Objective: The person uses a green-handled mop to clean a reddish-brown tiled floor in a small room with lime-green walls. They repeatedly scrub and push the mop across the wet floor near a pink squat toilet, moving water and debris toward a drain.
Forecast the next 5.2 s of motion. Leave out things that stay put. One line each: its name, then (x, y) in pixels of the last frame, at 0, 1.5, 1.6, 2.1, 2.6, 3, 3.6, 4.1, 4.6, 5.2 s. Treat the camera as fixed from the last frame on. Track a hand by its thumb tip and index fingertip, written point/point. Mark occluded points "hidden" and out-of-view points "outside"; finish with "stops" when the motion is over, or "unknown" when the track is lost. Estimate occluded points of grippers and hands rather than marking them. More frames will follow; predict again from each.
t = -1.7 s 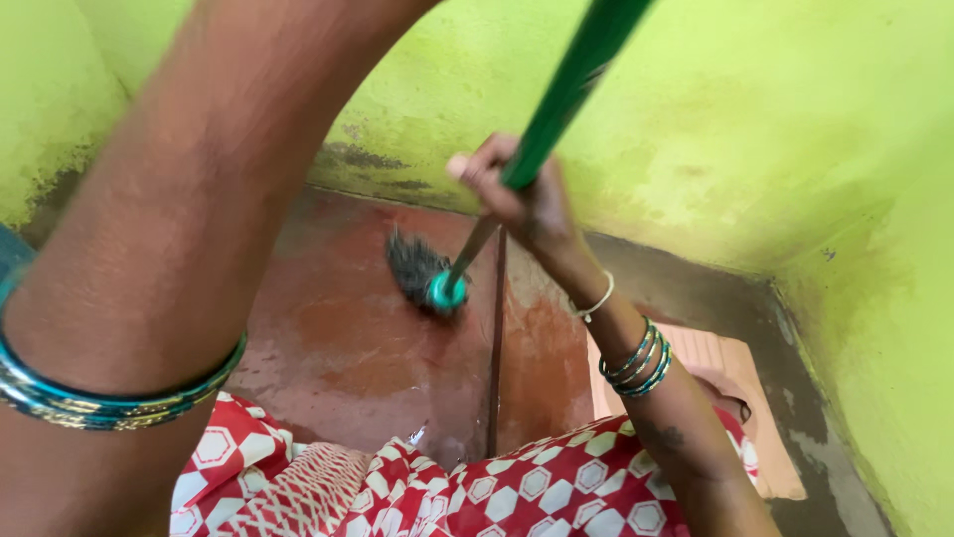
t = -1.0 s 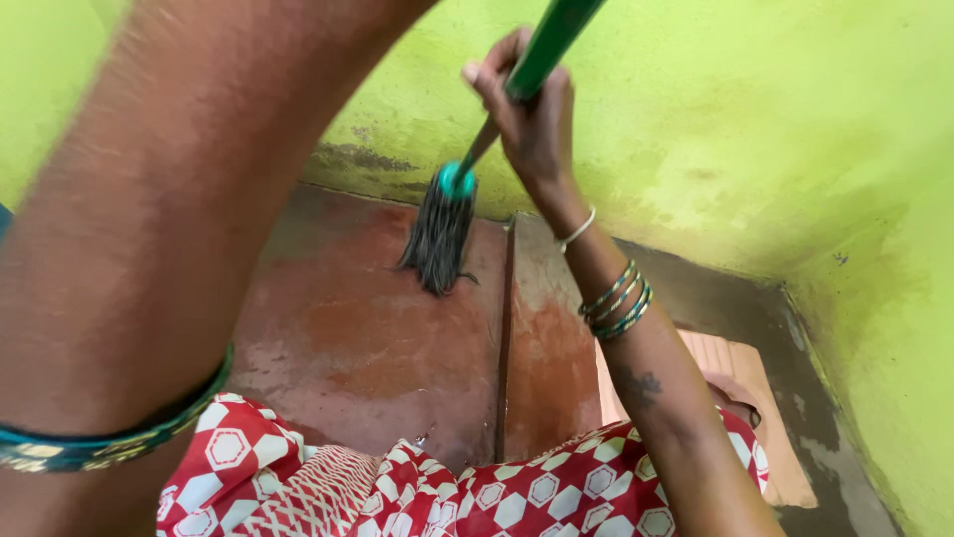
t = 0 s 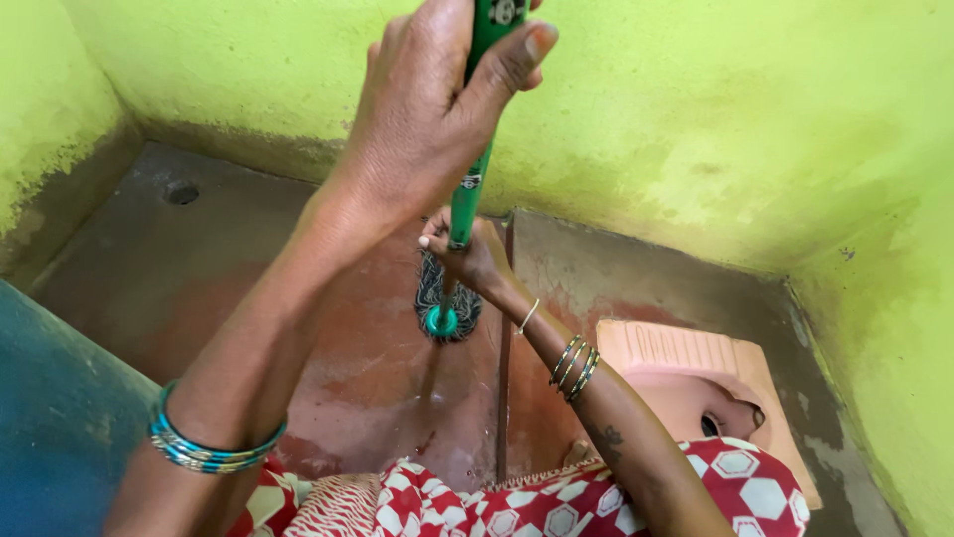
green-handled string mop: (462, 224) (487, 196) (488, 198) (466, 228) (540, 122) (467, 78) (469, 200) (559, 130) (513, 102) (511, 102)
left hand: (554, 36)/(521, 28) (520, 108)/(499, 76) (522, 123)/(506, 92) (477, 59)/(481, 29) (528, 136)/(508, 110) (482, 74)/(450, 8) (500, 94)/(483, 72) (553, 146)/(527, 136) (527, 101)/(495, 70) (511, 104)/(465, 61)
right hand: (425, 242)/(434, 242) (473, 208)/(482, 198) (469, 218)/(481, 196) (437, 248)/(449, 256) (424, 206)/(431, 203) (404, 251)/(410, 242) (453, 213)/(455, 203) (478, 223)/(490, 192) (466, 241)/(466, 228) (399, 245)/(397, 229)

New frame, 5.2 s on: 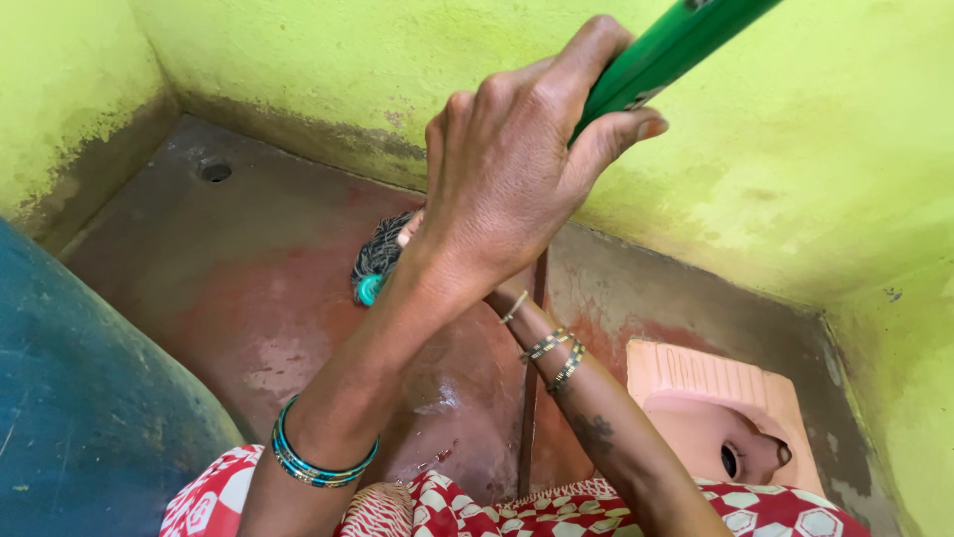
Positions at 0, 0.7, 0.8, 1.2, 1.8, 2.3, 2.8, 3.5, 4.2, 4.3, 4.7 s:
green-handled string mop: (604, 104) (667, 170) (688, 173) (517, 273) (613, 155) (517, 272) (527, 196) (513, 263) (603, 143) (602, 126) (474, 236)
left hand: (664, 117)/(615, 62) (729, 211)/(689, 160) (762, 223)/(725, 169) (692, 46)/(636, 65) (654, 179)/(622, 151) (579, 52)/(582, 38) (582, 107)/(579, 90) (551, 65)/(541, 46) (623, 168)/(597, 135) (628, 150)/(604, 120) (598, 55)/(553, 18)
right hand: (443, 243)/(442, 225) (523, 251)/(523, 234) (525, 264)/(524, 247) (472, 295)/(479, 302) (523, 216)/(533, 209) (474, 291)/(492, 301) (492, 209)/(502, 221) (470, 279)/(500, 305) (453, 211)/(466, 206) (452, 217)/(463, 207) (440, 252)/(457, 266)

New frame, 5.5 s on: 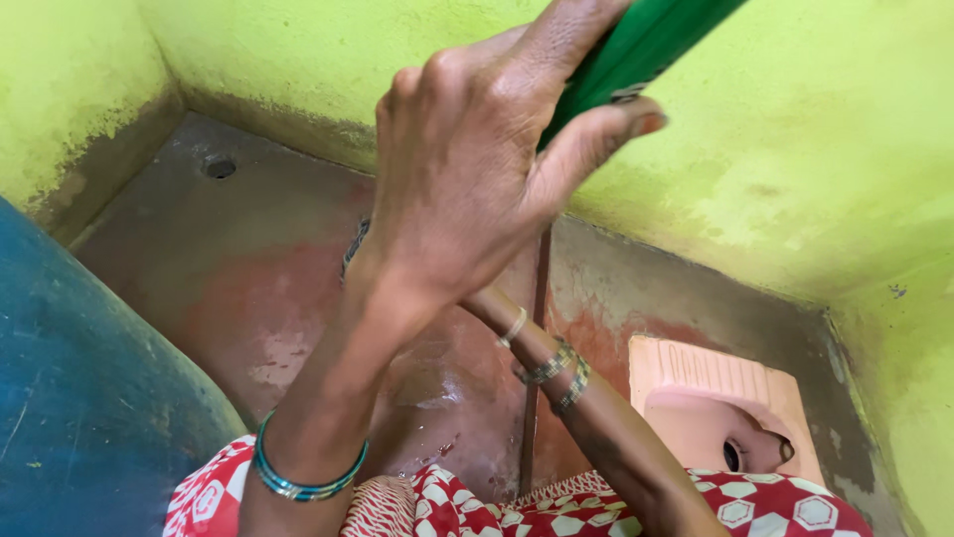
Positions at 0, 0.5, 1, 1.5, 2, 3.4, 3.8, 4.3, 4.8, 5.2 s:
green-handled string mop: (578, 104) (458, 189) (495, 194) (507, 199) (515, 206) (524, 231) (533, 184) (517, 236) (593, 121) (582, 117)
left hand: (654, 117)/outside (539, 36)/(517, 9) (543, 55)/(544, 25) (557, 64)/(549, 51) (521, 66)/(534, 46) (558, 96)/(561, 50) (590, 132)/(585, 104) (527, 60)/(540, 45) (651, 141)/(643, 81) (652, 142)/(634, 85)
right hand: (423, 268)/(433, 263) (420, 203)/(436, 203) (456, 220)/(479, 233) (473, 209)/(478, 211) (484, 231)/(500, 230) (476, 249)/(490, 244) (496, 200)/(509, 203) (478, 264)/(499, 266) (527, 182)/(501, 187) (484, 225)/(493, 213)

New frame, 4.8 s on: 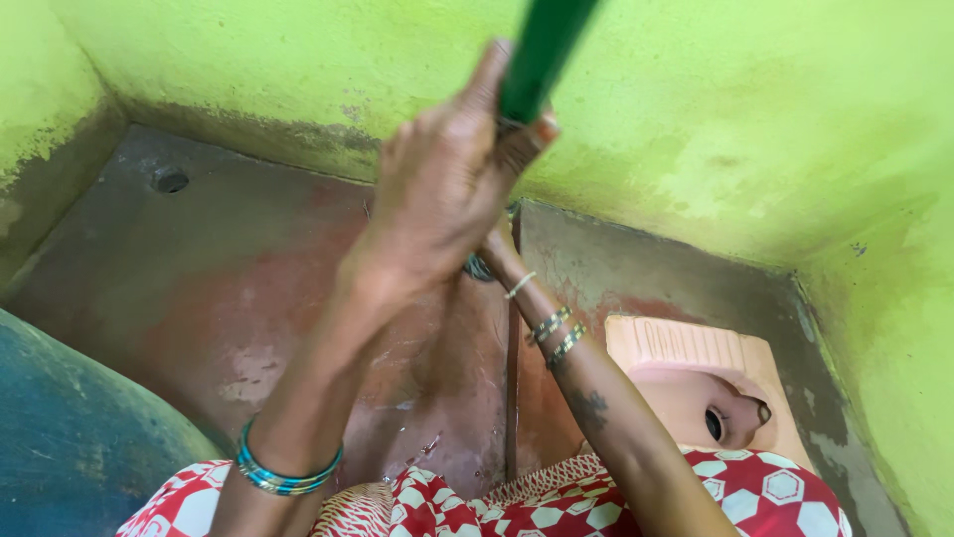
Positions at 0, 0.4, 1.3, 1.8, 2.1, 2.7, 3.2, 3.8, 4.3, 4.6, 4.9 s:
green-handled string mop: (519, 107) (507, 104) (497, 86) (448, 59) (459, 49) (449, 257) (528, 109) (464, 237) (479, 183) (470, 176) (457, 239)
left hand: (561, 126)/(549, 64) (556, 127)/(538, 68) (519, 107)/(479, 40) outside/(464, 14) (496, 29)/outside (494, 48)/(476, 41) (557, 112)/(540, 83) (458, 76)/(441, 9) (506, 103)/(498, 69) (482, 81)/(472, 36) (426, 71)/(404, 35)
right hand: (468, 175)/(444, 181) (430, 221)/(440, 209) (363, 217)/(366, 215) (413, 289)/(407, 277) (420, 232)/(425, 223) (415, 283)/(438, 287) (476, 198)/(482, 188) (437, 255)/(454, 263) (456, 193)/(468, 196) (447, 199)/(465, 207) (428, 273)/(460, 279)

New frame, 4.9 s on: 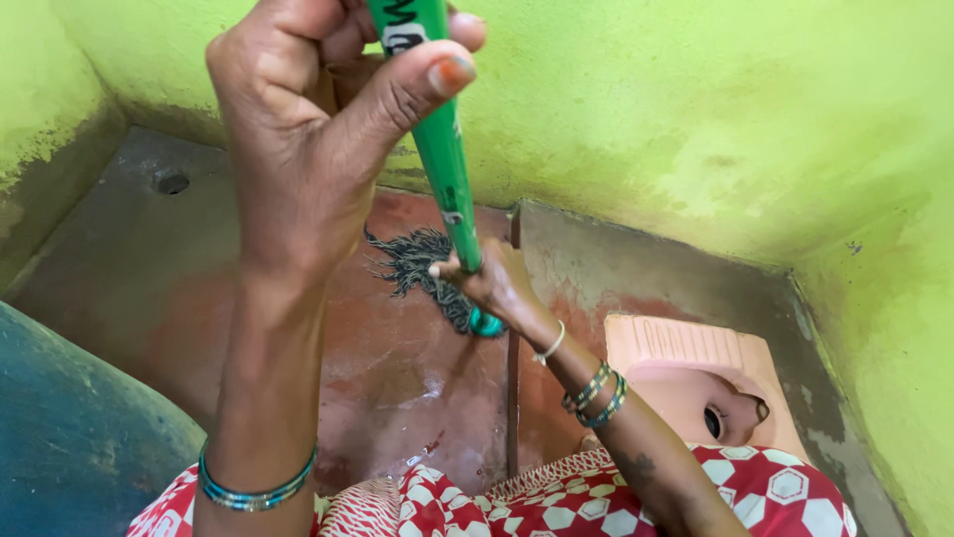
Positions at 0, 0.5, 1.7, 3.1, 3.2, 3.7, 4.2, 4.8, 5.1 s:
green-handled string mop: (464, 239) (429, 210) (581, 112) (459, 264) (445, 265) (472, 193) (449, 209) (477, 182) (463, 196)
left hand: (445, 72)/(422, 38) (503, 94)/(490, 19) (617, 135)/(585, 50) (446, 47)/(469, 23) (392, 44)/(433, 24) (513, 95)/(503, 95) (388, 47)/(416, 43) (511, 111)/(505, 95) (464, 61)/(477, 37)
right hand: (432, 273)/(464, 279) (393, 223)/(411, 233) (365, 276)/(380, 281) (429, 288)/(440, 301) (417, 284)/(434, 293) (452, 205)/(460, 207) (430, 237)/(449, 232) (443, 201)/(470, 208) (440, 223)/(465, 238)

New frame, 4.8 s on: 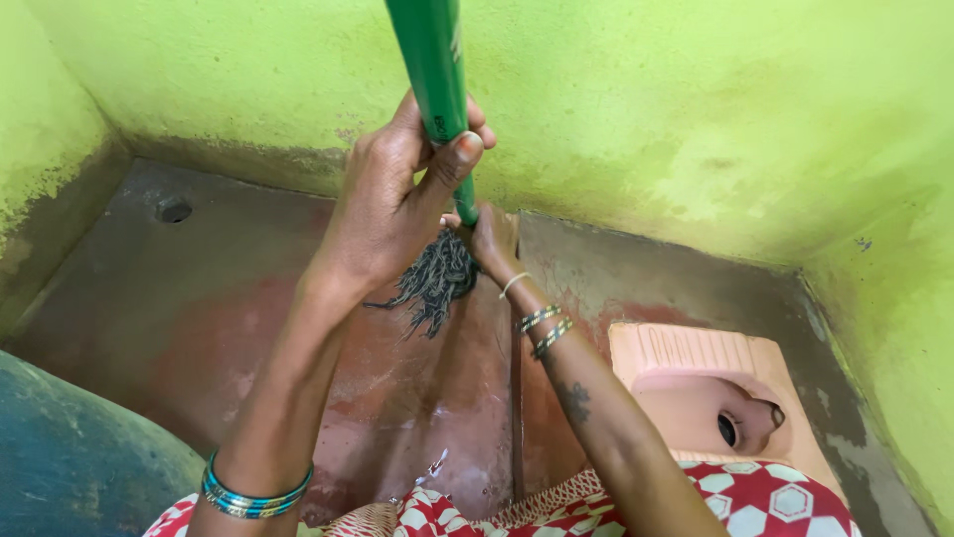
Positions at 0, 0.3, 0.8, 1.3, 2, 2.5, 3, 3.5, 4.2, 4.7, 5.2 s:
green-handled string mop: (465, 201) (450, 217) (413, 243) (517, 144) (412, 55) (348, 59) (412, 267) (528, 125) (444, 202) (469, 226) (463, 225)
left hand: (478, 137)/(475, 120) (424, 92)/(441, 65) (294, 65)/(347, 61) (531, 168)/(513, 130) (404, 49)/outside (345, 37)/(301, 36) (429, 59)/(388, 79) (536, 140)/(515, 114) (410, 81)/(405, 44) (459, 133)/(455, 97) (456, 138)/(455, 110)
right hand: (437, 218)/(465, 224) (434, 241)/(461, 255) (401, 251)/(416, 251) (420, 210)/(416, 211) (377, 242)/(384, 226) (333, 242)/(338, 217) (407, 269)/(413, 265) (443, 229)/(451, 232) (432, 221)/(445, 227) (459, 242)/(467, 261) (452, 229)/(459, 229)

